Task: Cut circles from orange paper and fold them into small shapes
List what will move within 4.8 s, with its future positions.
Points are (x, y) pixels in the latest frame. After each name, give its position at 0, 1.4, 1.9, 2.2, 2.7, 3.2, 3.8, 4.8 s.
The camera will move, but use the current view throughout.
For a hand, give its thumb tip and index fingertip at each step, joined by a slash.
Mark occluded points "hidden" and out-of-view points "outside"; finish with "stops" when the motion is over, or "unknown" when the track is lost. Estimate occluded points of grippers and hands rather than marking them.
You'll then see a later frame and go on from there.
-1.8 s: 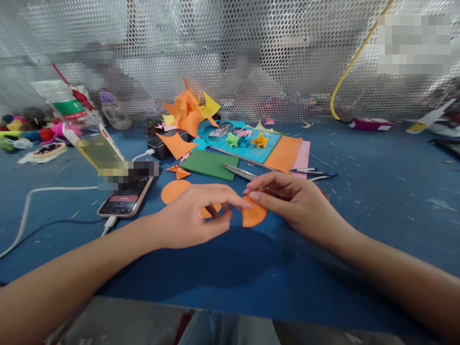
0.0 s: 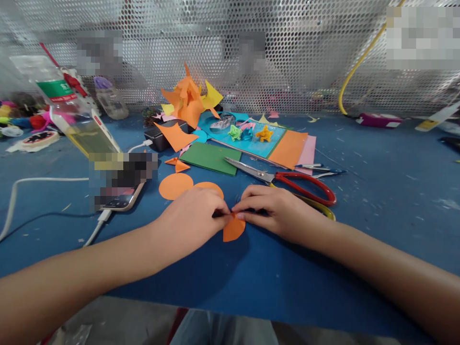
folded orange paper circle: (234, 227) (236, 226) (237, 227) (237, 227) (238, 224) (235, 226) (236, 208) (242, 194)
left hand: (230, 215)/(229, 222) (226, 221)/(220, 227) (225, 223)/(220, 231) (226, 222)/(221, 230) (230, 220)/(220, 229) (232, 216)/(229, 217) (241, 201)/(239, 206) (239, 196)/(240, 196)
right hand: (241, 214)/(231, 213) (246, 218)/(237, 215) (248, 220)/(237, 217) unknown

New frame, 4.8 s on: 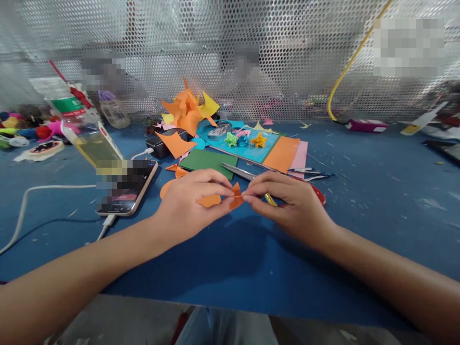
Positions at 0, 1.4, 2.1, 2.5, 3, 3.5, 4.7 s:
folded orange paper circle: (236, 196) (240, 213) (240, 211) (241, 208) (243, 200) (241, 199) (244, 208)
left hand: (233, 199)/(235, 198) (239, 203)/(244, 205) (242, 206)/(246, 208) (241, 206)/(242, 206) (239, 206)/(238, 207) (244, 209)/(243, 209) (236, 209)/(227, 212)
right hand: (248, 196)/(245, 200) (247, 206)/(246, 210) stops

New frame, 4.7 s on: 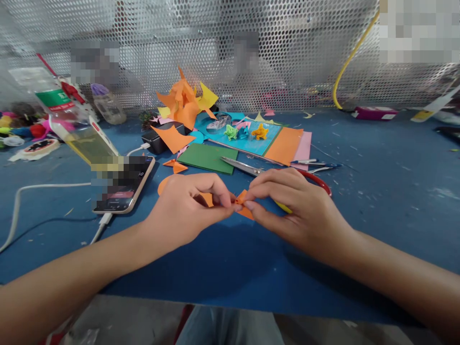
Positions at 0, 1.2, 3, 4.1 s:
folded orange paper circle: (243, 204) (239, 222) (235, 226) (231, 220)
left hand: (235, 206)/(225, 209) (237, 212)/(235, 206) (222, 237)/(236, 240) (220, 260)/(240, 242)
right hand: (247, 201)/(247, 204) (249, 206)/(244, 208) (239, 214)/(233, 215) (239, 217)/(233, 220)

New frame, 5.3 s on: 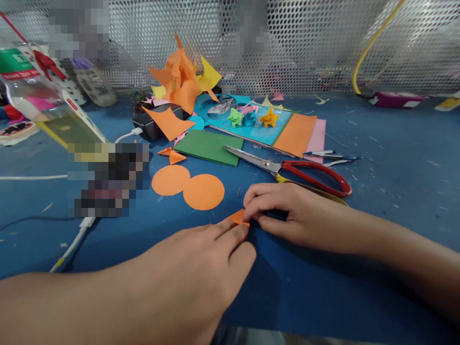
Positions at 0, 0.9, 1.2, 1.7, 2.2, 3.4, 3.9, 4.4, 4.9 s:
folded orange paper circle: (239, 219) (232, 231) (233, 232) (234, 230) (233, 231) (253, 218) (252, 219) (250, 213) (257, 214)
left hand: (229, 276)/(253, 250) (222, 220)/(228, 229) (224, 220)/(226, 231) (228, 223)/(224, 235) (227, 211)/(227, 222) (244, 214)/(244, 225) (244, 213)/(244, 226) (245, 209)/(246, 222) (251, 212)/(260, 209)
right hand: (258, 217)/(251, 229) (245, 217)/(234, 220) (249, 218)/(237, 223) (252, 221)/(246, 225) (243, 216)/(242, 217) (258, 214)/(253, 217) (257, 218)/(255, 218) (261, 206)/(254, 212) (260, 206)/(260, 209)

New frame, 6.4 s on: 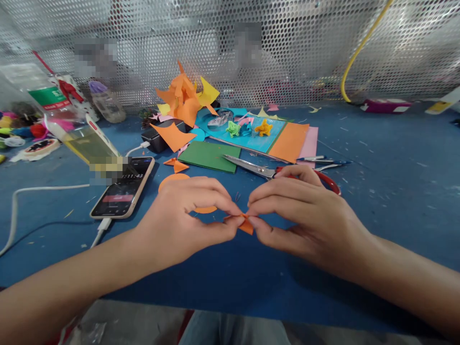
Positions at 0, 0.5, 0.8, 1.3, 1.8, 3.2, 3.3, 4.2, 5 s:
folded orange paper circle: (246, 223) (247, 225) (246, 222) (247, 222) (245, 210) (242, 200) (242, 199) (244, 192) (246, 200)
left hand: (241, 218)/(239, 222) (239, 216)/(241, 220) (240, 213)/(247, 216) (243, 221)/(243, 224) (244, 218)/(244, 222) (240, 213)/(242, 215) (241, 210)/(242, 214) (242, 209)/(239, 203) (237, 212)/(242, 215)
right hand: (251, 214)/(253, 221) (252, 215)/(256, 226) (252, 216)/(254, 222) (252, 215)/(251, 223) (253, 211)/(251, 218) (251, 205)/(248, 214) (253, 204)/(251, 211) (267, 205)/(260, 193) (252, 221)/(252, 221)

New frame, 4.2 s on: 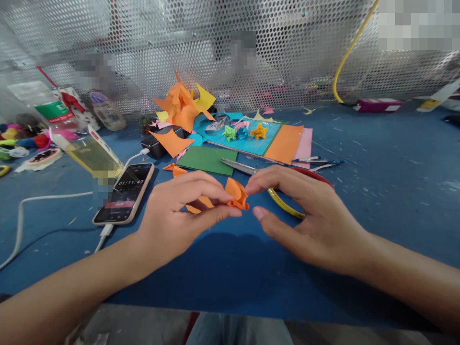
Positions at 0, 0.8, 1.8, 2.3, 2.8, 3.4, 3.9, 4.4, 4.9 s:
folded orange paper circle: (237, 196) (239, 203) (240, 201) (240, 208) (241, 207) (239, 204) (237, 205) (233, 212) (240, 203)
left hand: (236, 211)/(232, 206) (231, 214)/(236, 217) (237, 218)/(241, 212) (235, 212)/(247, 200) (236, 213)/(237, 213) (234, 212)/(235, 212) (235, 212)/(237, 210) (238, 215)/(230, 217) (236, 207)/(231, 200)
right hand: (259, 207)/(251, 196) (246, 222)/(245, 222) (252, 201)/(251, 213) (248, 209)/(247, 212) (248, 209)/(250, 219) (247, 206)/(239, 210) (245, 209)/(240, 214) (241, 215)/(238, 223) (250, 199)/(246, 207)

